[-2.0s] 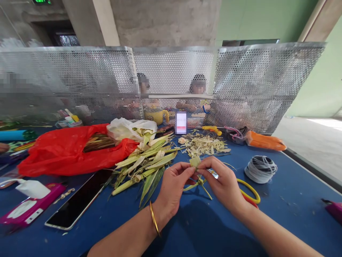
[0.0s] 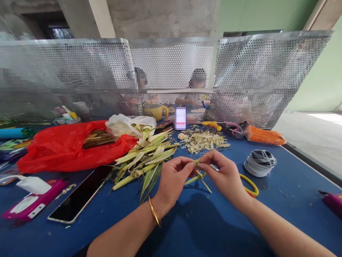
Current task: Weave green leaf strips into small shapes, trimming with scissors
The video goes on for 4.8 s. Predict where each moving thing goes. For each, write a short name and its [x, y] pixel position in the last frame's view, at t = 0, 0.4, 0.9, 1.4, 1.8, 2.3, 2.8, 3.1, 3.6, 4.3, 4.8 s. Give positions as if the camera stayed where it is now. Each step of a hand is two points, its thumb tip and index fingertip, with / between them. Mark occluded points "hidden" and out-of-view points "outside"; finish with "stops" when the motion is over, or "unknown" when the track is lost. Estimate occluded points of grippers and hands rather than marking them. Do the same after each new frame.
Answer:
small folded green leaf strip: [196, 162] [197, 162] [196, 164] [197, 167] [193, 160] [187, 154] [188, 152] [189, 152] [189, 155] [191, 157] [208, 181]
red and yellow scissors: [237, 182] [237, 182] [237, 182] [237, 182] [237, 182] [230, 176] [228, 183] [227, 185] [226, 185] [228, 182] [231, 192]
left hand: [198, 163]/[197, 164] [196, 160]/[196, 168] [198, 163]/[198, 166] [199, 170]/[199, 171] [193, 162]/[191, 166] [185, 157]/[186, 159] [185, 153]/[184, 155] [189, 155]/[186, 158] [191, 156]/[188, 159] [189, 160]/[189, 160] [209, 182]/[209, 184]
right hand: [199, 163]/[202, 166] [199, 165]/[198, 163] [199, 164]/[200, 162] [199, 164]/[199, 162] [217, 162]/[215, 160] [235, 178]/[226, 169] [216, 187]/[210, 170] [211, 186]/[205, 173] [210, 187]/[208, 187] [227, 179]/[226, 179] [208, 182]/[210, 185]

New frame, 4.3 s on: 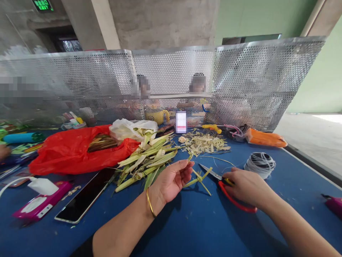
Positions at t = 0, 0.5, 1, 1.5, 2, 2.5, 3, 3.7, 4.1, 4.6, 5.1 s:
small folded green leaf strip: [190, 159] [206, 183] [191, 165] hidden hidden hidden hidden hidden hidden hidden hidden
cross-shaped woven leaf figure: [199, 178] [199, 178] [200, 179] [207, 181] [208, 199] [205, 180] [207, 182] [207, 184] [202, 177] [208, 186] [212, 181]
left hand: [188, 162]/[188, 162] [207, 183]/[207, 185] [192, 164]/[189, 173] [196, 165]/[199, 172] [213, 198]/[215, 200] [207, 178]/[210, 174] [209, 182]/[214, 177] [212, 182]/[212, 181] [204, 175]/[204, 176] [209, 194]/[213, 199] [215, 183]/[215, 185]
right hand: [226, 181]/[226, 181] [206, 183]/[208, 186] [210, 174]/[214, 179] [212, 175]/[216, 180] [210, 185]/[213, 190] [210, 178]/[208, 182] [210, 178]/[213, 184] [209, 179]/[213, 184] [210, 187]/[203, 189] [207, 185]/[210, 189] [212, 175]/[218, 182]

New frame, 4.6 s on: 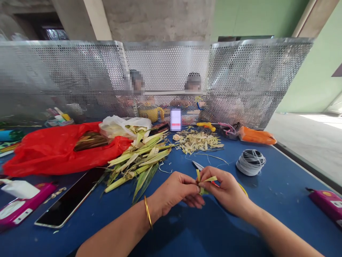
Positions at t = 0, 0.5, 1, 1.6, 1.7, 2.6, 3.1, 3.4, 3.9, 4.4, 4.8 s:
cross-shaped woven leaf figure: [201, 184] [205, 179] [202, 178] [200, 180] [199, 178] [198, 181] [198, 183] [199, 180] [198, 182] [195, 180] [187, 168]
left hand: [202, 192]/[206, 197] [208, 181]/[208, 183] [205, 181]/[204, 182] [203, 180]/[201, 179] [202, 180]/[201, 179] [203, 182]/[203, 182] [204, 183]/[203, 184] [205, 182]/[206, 183] [202, 179]/[203, 184] [200, 180]/[201, 183] [190, 168]/[192, 172]
right hand: [200, 183]/[203, 187] [205, 173]/[211, 180] [202, 174]/[208, 180] [203, 178]/[202, 163] [206, 177]/[202, 161] [203, 178]/[204, 182] [204, 176]/[205, 183] [201, 174]/[207, 184] [205, 175]/[205, 181] [198, 184]/[196, 179] [221, 180]/[221, 174]

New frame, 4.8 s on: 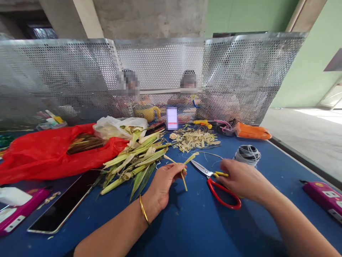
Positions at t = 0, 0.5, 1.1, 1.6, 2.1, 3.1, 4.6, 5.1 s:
cross-shaped woven leaf figure: [183, 166] [180, 165] [184, 169] [185, 177] [182, 171] [171, 160] [175, 163] [178, 165]
red and yellow scissors: [214, 179] [202, 190] [202, 190] [202, 190] [202, 190] [202, 190] [224, 189] [221, 198]
length of thin gray string: [212, 154] [212, 154] [210, 155] [204, 176] [198, 170] [193, 163] [195, 171] [185, 168]
left hand: [186, 166]/[187, 170] [182, 163]/[183, 166] [186, 168]/[187, 171] [188, 177]/[191, 178] [184, 172]/[184, 174] [171, 159]/[170, 159] [176, 162]/[176, 164] [179, 164]/[181, 167]
right hand: [217, 177]/[218, 171] [218, 168]/[215, 167] [217, 159]/[215, 161] [190, 197]/[190, 203] [211, 194]/[208, 187] [223, 175]/[223, 168] [215, 185]/[222, 192] [190, 174]/[184, 169]

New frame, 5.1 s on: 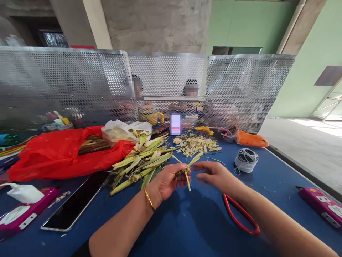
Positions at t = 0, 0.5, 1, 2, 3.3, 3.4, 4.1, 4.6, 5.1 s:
cross-shaped woven leaf figure: [187, 168] [186, 166] [187, 168] [192, 168] [194, 170] [191, 166] [193, 169] [191, 183] [192, 170]
length of thin gray string: [197, 170] [194, 167] [195, 168] [196, 172] [194, 171] [194, 170] [195, 177] [196, 181] hidden
left hand: [187, 167]/[190, 169] [187, 166]/[188, 168] [190, 168]/[190, 171] [194, 168]/[194, 166] [197, 171]/[193, 169] [192, 167]/[189, 165] [197, 169]/[192, 168] [196, 186]/[194, 183] [195, 170]/[192, 170]
right hand: [198, 177]/[192, 172] [196, 166]/[199, 172] [201, 166]/[200, 172] [196, 174]/[199, 180] [198, 168]/[200, 170] [198, 166]/[199, 170] [200, 165]/[200, 168] [196, 175]/[199, 182] [193, 176]/[197, 182]

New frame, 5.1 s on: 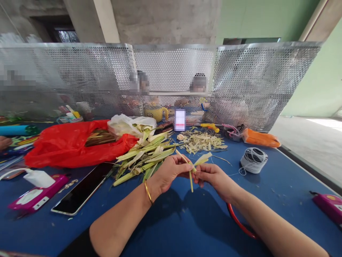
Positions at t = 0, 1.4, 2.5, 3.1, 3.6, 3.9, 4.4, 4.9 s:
cross-shaped woven leaf figure: [192, 167] [195, 167] [191, 166] [197, 174] [192, 166] [188, 163] [191, 165] [196, 181]
length of thin gray string: hidden hidden [194, 168] [195, 169] [195, 170] [197, 164] [196, 167] [201, 174]
left hand: [195, 167]/[192, 167] [197, 166]/[194, 166] [194, 164]/[192, 165] [201, 176]/[198, 174] [195, 168]/[194, 167] [192, 162]/[191, 163] [193, 165]/[193, 164] [200, 183]/[196, 179]
right hand: [194, 173]/[197, 179] [200, 163]/[199, 166] [198, 169]/[197, 175] [200, 175]/[200, 178] [196, 170]/[200, 178] [201, 162]/[202, 167] [197, 168]/[199, 174] [203, 166]/[205, 171]

